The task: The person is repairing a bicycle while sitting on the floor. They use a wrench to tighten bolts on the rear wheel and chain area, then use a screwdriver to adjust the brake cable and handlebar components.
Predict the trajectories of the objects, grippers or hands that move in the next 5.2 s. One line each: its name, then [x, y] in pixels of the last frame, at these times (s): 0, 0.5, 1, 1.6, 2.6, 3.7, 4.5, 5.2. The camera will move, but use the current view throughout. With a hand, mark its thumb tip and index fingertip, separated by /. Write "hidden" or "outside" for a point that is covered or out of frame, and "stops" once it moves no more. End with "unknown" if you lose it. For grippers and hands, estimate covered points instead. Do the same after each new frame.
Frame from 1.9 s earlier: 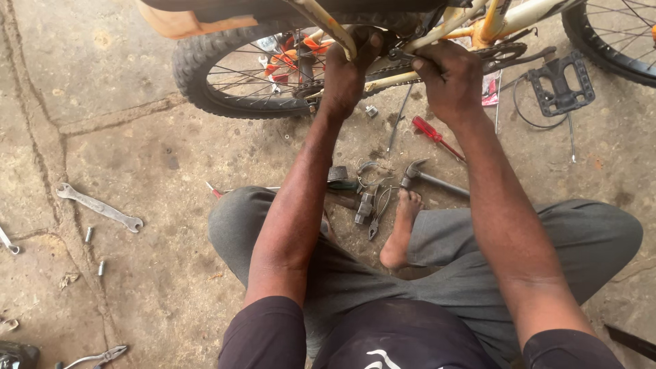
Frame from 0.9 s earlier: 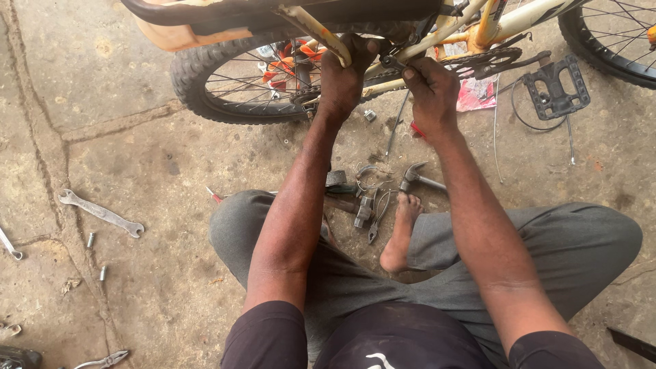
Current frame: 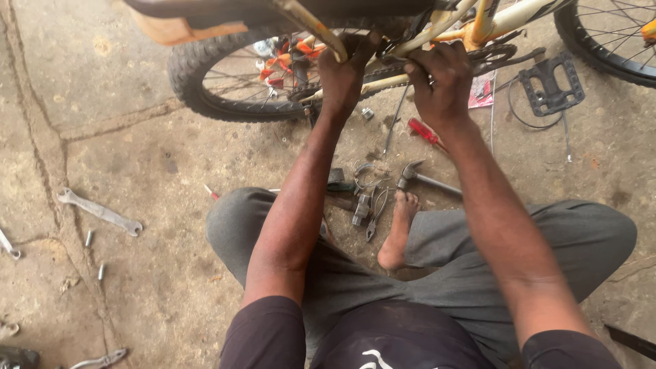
small silver open-ended wrench: [398, 60] [394, 64] [390, 68] [390, 67] [390, 68] [390, 67] [379, 63] hidden
right hand: [406, 65]/[410, 59] [390, 86]/[391, 79] [395, 70]/[401, 62] [395, 67]/[407, 60] [397, 67]/[398, 56] [398, 63]/[404, 60] [389, 66]/[390, 63] [398, 62]/[407, 58]

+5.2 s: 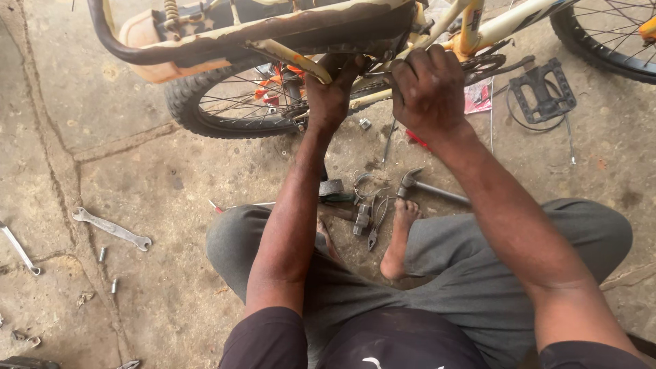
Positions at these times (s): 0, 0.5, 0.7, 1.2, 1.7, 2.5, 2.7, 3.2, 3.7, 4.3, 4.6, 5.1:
small silver open-ended wrench: hidden hidden hidden [391, 136] [399, 126] [387, 71] [386, 73] [377, 64] [397, 87] [409, 124] [411, 129] [449, 112]
left hand: [359, 58]/[359, 56] [358, 60]/[358, 58] [357, 58]/[356, 56] [366, 63]/[338, 44] [366, 60]/[345, 56] [359, 62]/[361, 53] [360, 61]/[361, 56] [356, 54]/[357, 57] [367, 67]/[354, 49] [365, 65]/[352, 56] [365, 66]/[354, 54] [372, 59]/[350, 69]
right hand: [389, 73]/[398, 70] [390, 68]/[394, 70] [388, 72]/[390, 73] [397, 146]/[403, 132] [400, 142]/[405, 127] [397, 95]/[391, 66] [397, 102]/[386, 64] [393, 104]/[386, 85] [396, 106]/[397, 104] [409, 138]/[406, 133] [411, 141]/[407, 136] [465, 120]/[469, 112]

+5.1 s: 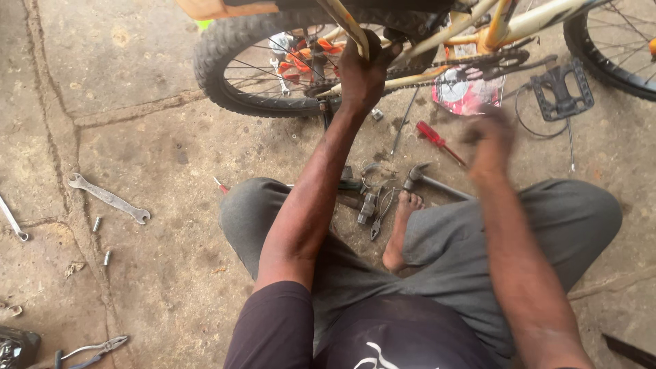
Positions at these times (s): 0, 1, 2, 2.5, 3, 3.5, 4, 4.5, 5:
small silver open-ended wrench: [464, 110] [536, 86] [533, 154] [646, 148] [644, 141] [643, 123] [519, 101] [425, 84] [402, 64]
cream and orange bicycle: [456, 29] [462, 23] [471, 5] [473, 5] [466, 3] [471, 6] [476, 14] [473, 19] [468, 20]
left hand: [398, 49]/[376, 58] [365, 40]/[364, 47] [395, 29]/[357, 26] [391, 29]/[356, 25] [384, 25]/[351, 25] [395, 38]/[357, 29] [384, 47]/[361, 56] [368, 36]/[368, 39] [369, 44]/[368, 40]
right hand: [478, 119]/[483, 111] [549, 80]/[561, 70] [538, 124]/[534, 99] outside/[625, 110] outside/[624, 102] outside/[619, 86] [555, 74]/[531, 75] [428, 89]/[429, 78] [411, 68]/[412, 58]

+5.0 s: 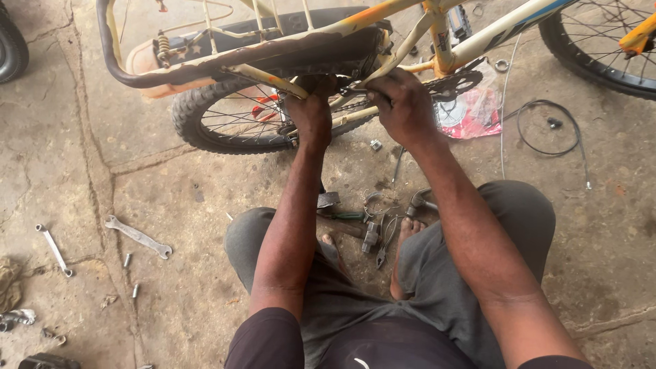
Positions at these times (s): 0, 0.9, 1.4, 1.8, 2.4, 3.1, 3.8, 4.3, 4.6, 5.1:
small silver open-ended wrench: [361, 93] [359, 93] [358, 93] [354, 96] [397, 86] [454, 72] [580, 91] [498, 98] [459, 91] [451, 88]
cream and orange bicycle: [403, 51] [403, 51] [403, 51] [403, 51] [403, 51] [398, 50] [403, 55] [410, 49] [408, 33] [408, 40]
left hand: [331, 79]/[331, 76] [332, 79]/[329, 75] [332, 79]/[330, 74] [335, 80]/[334, 75] [339, 83]/[332, 79] [339, 82]/[328, 84] [348, 80]/[329, 75] [323, 65]/[307, 60] [316, 47]/[311, 40] [299, 61]/[319, 46]
right hand: [369, 95]/[368, 87] [364, 95]/[367, 87] [365, 93]/[366, 87] [366, 95]/[364, 91] [392, 82]/[397, 85] [437, 75]/[433, 83] [563, 86]/[556, 84] [483, 97]/[481, 96] [446, 94]/[444, 92] [436, 93]/[436, 90]

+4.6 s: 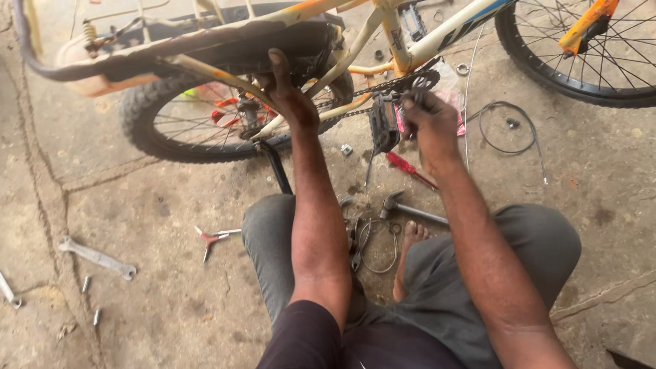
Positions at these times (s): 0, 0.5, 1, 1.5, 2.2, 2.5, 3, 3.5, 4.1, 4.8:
small silver open-ended wrench: [418, 100] [412, 99] [387, 84] hidden hidden hidden [373, 95] [352, 110] hidden hidden
cream and orange bicycle: [361, 43] [362, 50] [356, 47] [368, 68] [359, 43] [359, 43] [348, 58] stops
left hand: [268, 58]/[265, 49] [251, 72]/[275, 56] [252, 68]/[265, 47] [268, 92]/[283, 84] [246, 88]/[266, 73] [238, 81]/[253, 68] [239, 67]/[250, 52] [251, 69]/[272, 54] [265, 79]/[274, 72] [262, 75]/[269, 62]
right hand: [406, 104]/[403, 102] [396, 103]/[397, 99] [371, 95]/[371, 92] [336, 3]/[338, 0] [324, 18]/[325, 14] [333, 27]/[335, 21] [378, 96]/[377, 94] [350, 111]/[350, 112] [301, 95]/[310, 90] [299, 97]/[313, 80]

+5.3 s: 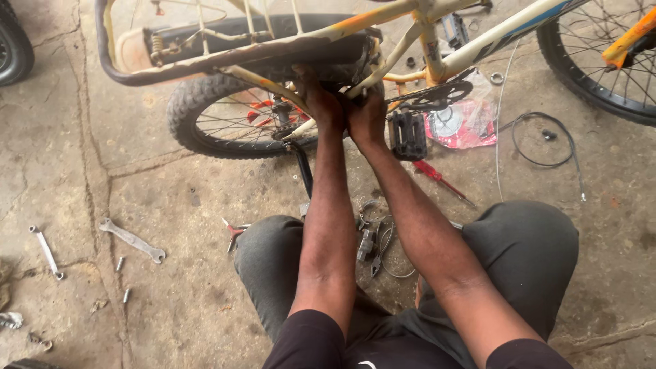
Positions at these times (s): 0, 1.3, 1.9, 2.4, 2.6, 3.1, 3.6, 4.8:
cream and orange bicycle: [394, 56] [387, 54] [382, 73] stops
coiled black brake cable: [542, 139] [542, 139] [542, 139] [542, 139] [542, 139] [523, 154] [540, 140] [471, 193]
thin silver cable wire: [498, 118] [498, 118] [498, 118] [507, 112] [485, 123] [493, 115] stops
left hand: [297, 67]/[310, 57] [324, 71]/[304, 57] [438, 202]/[434, 180] [422, 224]/[416, 201] [428, 231]/[425, 207] [418, 229]/[413, 206] [425, 191]/[424, 170] [414, 180]/[416, 172]
right hand: [340, 91]/[350, 76] [356, 169]/[359, 160] [444, 171]/[451, 171] [472, 166]/[490, 156] [461, 155]/[467, 146] [495, 165]/[507, 158] [551, 128]/[538, 123] [439, 178]/[435, 176]

